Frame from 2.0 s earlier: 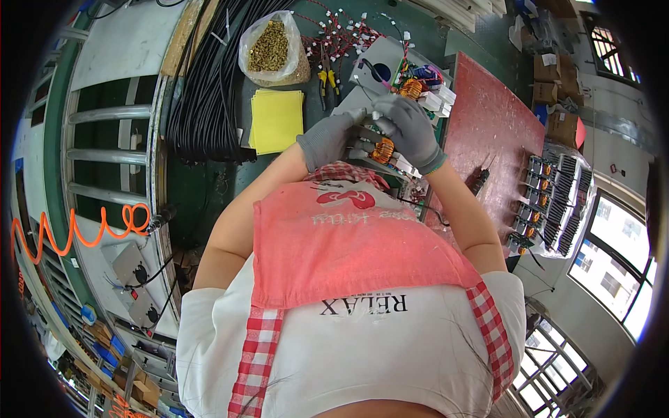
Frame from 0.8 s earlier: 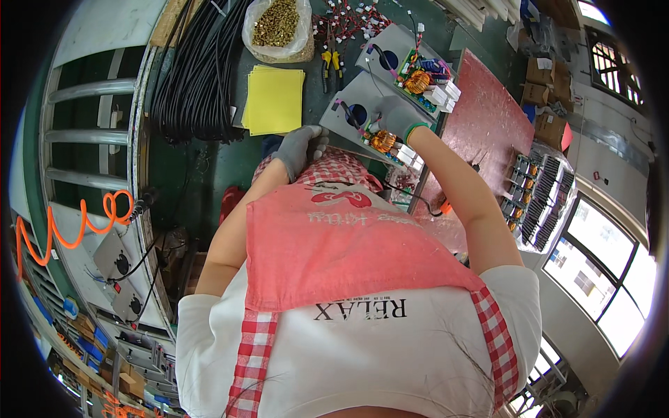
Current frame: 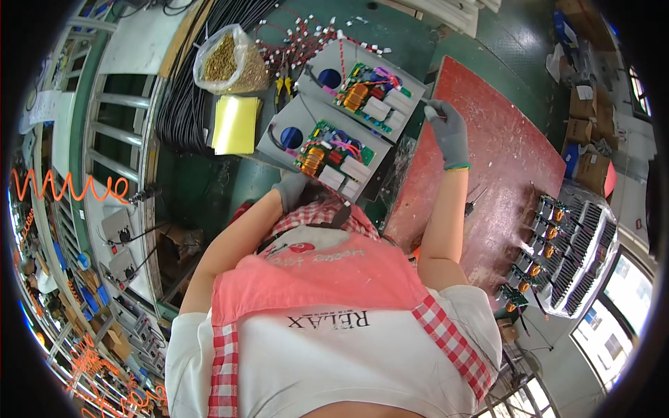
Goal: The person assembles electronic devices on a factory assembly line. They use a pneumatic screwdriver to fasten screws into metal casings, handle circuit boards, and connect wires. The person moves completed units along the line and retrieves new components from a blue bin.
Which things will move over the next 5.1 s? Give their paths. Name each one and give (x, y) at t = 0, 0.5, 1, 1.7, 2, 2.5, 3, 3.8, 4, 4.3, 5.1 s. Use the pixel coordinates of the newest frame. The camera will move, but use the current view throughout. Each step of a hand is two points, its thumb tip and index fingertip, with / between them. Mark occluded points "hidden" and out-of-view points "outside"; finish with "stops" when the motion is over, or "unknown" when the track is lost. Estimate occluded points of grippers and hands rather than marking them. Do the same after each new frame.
circuit board on grey metal plate: (324, 149) (288, 163) (215, 256) (227, 291) (203, 296) (118, 297) (82, 271) (114, 267) (109, 270) (113, 274) (113, 274)
circuit board on grey metal plate: (366, 92) (367, 88) (252, 128) (76, 251) (98, 228) (97, 236) (97, 236) (97, 236) (97, 236) (99, 228) (101, 240)
left hand: (318, 176)/(325, 178) (270, 200)/(284, 174) (219, 263)/(219, 260) (224, 292)/(223, 289) (204, 296)/(202, 292) (125, 315)/(124, 303) (127, 275)/(116, 269) (129, 274)/(121, 271) (121, 274)/(111, 272) (113, 246)/(100, 232) (116, 250)/(105, 249)
right hand: (427, 109)/(428, 101) (423, 80)/(420, 85) (287, 105)/(283, 102) (59, 256)/(57, 255) (97, 226)/(98, 224) (92, 277)/(94, 279) (82, 273)/(82, 267) (116, 269)/(116, 265) (107, 270)/(109, 264) (104, 225)/(97, 213) (112, 233)/(110, 218)

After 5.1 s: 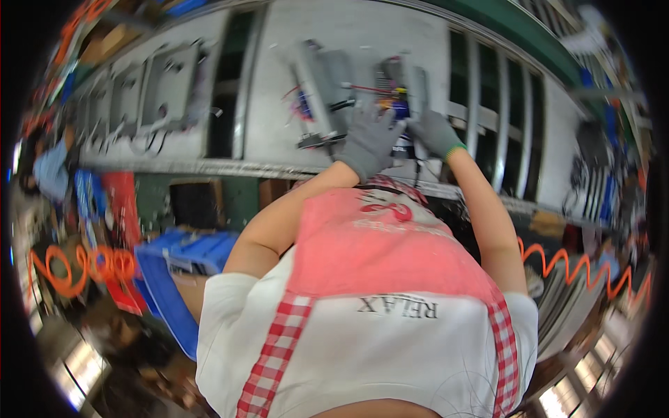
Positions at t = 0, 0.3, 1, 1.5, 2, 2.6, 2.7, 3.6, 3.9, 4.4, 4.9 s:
circuit board on grey metal plate: (310, 97) (310, 97) (310, 97) (310, 97) (310, 97) (310, 97) (310, 97) (310, 97) (330, 98) (319, 96) (320, 108)
circuit board on grey metal plate: (402, 99) (404, 115) stops
grey metal casing with red switch and power cord: (328, 99) (328, 99) (328, 99) (328, 99) (328, 99) (328, 99) (328, 99) (328, 99) (343, 110) (332, 113) (336, 122)
grey metal casing with red switch and power cord: (400, 110) (411, 126) stops
silver pneumatic screwdriver: hidden hidden (465, 217) (461, 225) (388, 207) (349, 241) (350, 245) (373, 216) (374, 194) (357, 189) (361, 188)
left hand: (395, 153)/(396, 121) (212, 163)/(197, 164) (200, 201)/(196, 202) (176, 192)/(180, 200) (221, 142)/(224, 140) (315, 192)/(321, 192) (318, 196)/(324, 197) (312, 148)/(321, 155) (325, 79)/(317, 78) (324, 70)/(323, 77) (320, 80)/(319, 89)
right hand: (406, 122)/(420, 112) (477, 153)/(483, 150) (454, 208)/(454, 206) (474, 239)/(470, 223) (413, 232)/(379, 211) (349, 256)/(352, 235) (349, 260)/(350, 242) (370, 222)/(373, 210) (377, 193)/(375, 191) (350, 190)/(352, 194) (352, 192)/(357, 194)

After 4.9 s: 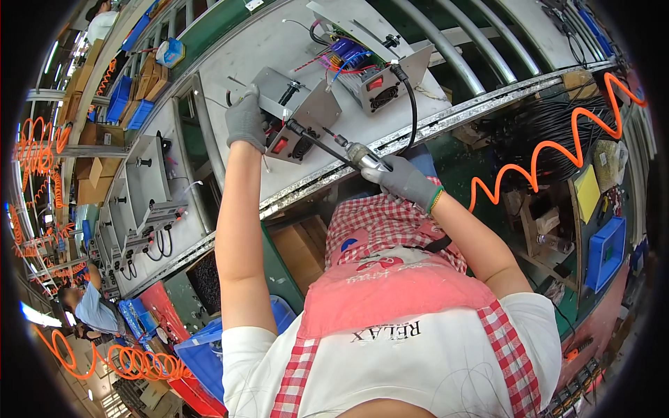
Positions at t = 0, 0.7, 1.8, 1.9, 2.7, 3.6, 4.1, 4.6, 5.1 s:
circuit board on grey metal plate: (269, 108) (265, 106) (260, 108) (260, 108) (260, 108) (260, 108) (257, 101) (252, 108) (252, 108)
silver pneumatic screwdriver: (368, 162) (368, 157) (386, 164) (385, 166) (366, 195) (378, 152) (364, 143) (359, 144) (414, 172)
left hand: (253, 84)/(258, 94) (252, 82)/(259, 95) (222, 135)/(225, 131) (223, 145)/(226, 138) (283, 160)/(305, 165) (250, 112)/(265, 121) (290, 92)/(280, 116) (217, 120)/(224, 116) (302, 115)/(328, 126)
right hand: (361, 173)/(374, 178) (364, 167)/(377, 173) (384, 188)/(390, 179) (387, 191)/(392, 181) (380, 229)/(379, 201) (379, 178)/(389, 168) (364, 165)/(379, 162) (364, 166)/(375, 164) (426, 210)/(419, 184)

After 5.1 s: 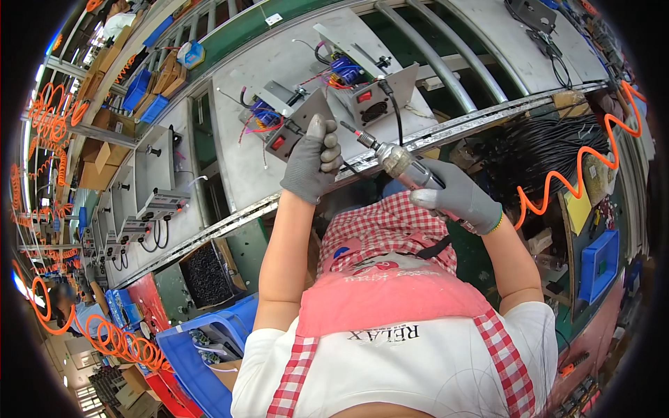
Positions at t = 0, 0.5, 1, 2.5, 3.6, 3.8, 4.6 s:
silver pneumatic screwdriver: (402, 166) (419, 175) (422, 171) (422, 142) (431, 148) (442, 149) (422, 161)
left hand: (309, 115)/(330, 127) (342, 120)/(358, 122) (367, 127)/(377, 138) (346, 48)/(342, 62) (317, 61)/(322, 59) (319, 84)/(330, 83) (359, 104)/(372, 121)
right hand: (412, 197)/(408, 180) (427, 204)/(425, 191) (430, 198)/(427, 188) (418, 157)/(426, 163) (427, 164)/(431, 167) (440, 173)/(442, 168) (427, 191)/(424, 169)

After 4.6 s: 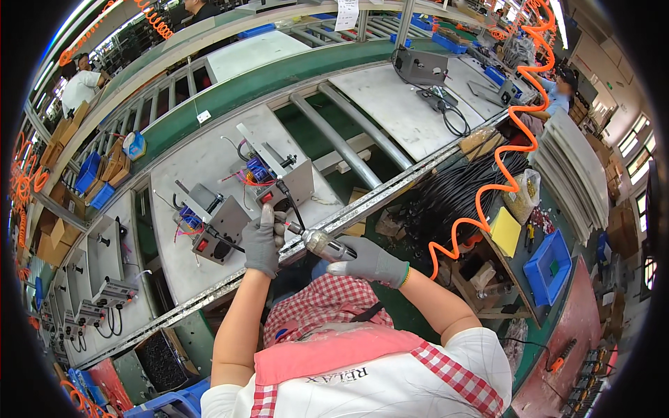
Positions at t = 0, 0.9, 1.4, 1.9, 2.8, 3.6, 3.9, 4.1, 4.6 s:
circuit board on grey metal plate: (191, 212) (191, 212) (191, 212) (191, 212) (200, 208) (200, 197) stops
silver pneumatic screwdriver: (325, 246) (335, 213) (330, 211) (323, 200) (347, 215) (281, 293) (273, 295) (274, 296) (276, 285)
left hand: (267, 204)/(281, 216) (290, 177)/(290, 170) (291, 175)/(292, 170) (181, 215)/(186, 210) (209, 213)/(219, 218) (232, 270)/(242, 270) (225, 277)/(235, 275) (229, 280)/(238, 277) (203, 278)/(210, 278)
right hand: (331, 270)/(330, 251) (335, 230)/(343, 230) (329, 226)/(335, 221) (322, 214)/(330, 208) (344, 236)/(349, 230) (292, 318)/(292, 296) (284, 320)/(284, 297) (285, 321)/(285, 298) (285, 310)/(288, 292)

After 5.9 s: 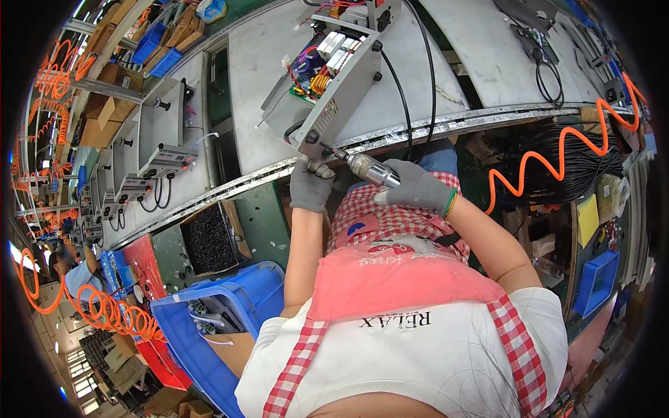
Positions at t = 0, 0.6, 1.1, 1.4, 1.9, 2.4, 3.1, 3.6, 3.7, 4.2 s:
circuit board on grey metal plate: (317, 71) (315, 68) (302, 60) (302, 60) (302, 60) (302, 60) (315, 54) stops
grey metal casing with red switch and power cord: (334, 96) (332, 94) (312, 91) (312, 91) (312, 91) (312, 91) (316, 88) (316, 88) (317, 86) (318, 83)
silver pneumatic screwdriver: (371, 170) (371, 169) (407, 157) (409, 162) (393, 177) (397, 178) (397, 112) (393, 112) stops
left hand: (305, 152)/(308, 161) (306, 154)/(309, 162) (297, 155)/(298, 149) (335, 145)/(342, 141) (336, 133)/(347, 143) (343, 133)/(348, 149) (319, 35)/(310, 41) (320, 36)/(313, 43) (320, 37)/(313, 43) (315, 30)/(311, 26)
right hand: (379, 200)/(382, 173) (378, 199)/(380, 172) (404, 181)/(418, 164) (408, 186)/(420, 179) (401, 205)/(406, 196) (405, 202)/(407, 196) (394, 129)/(405, 139) (389, 128)/(400, 138) stops

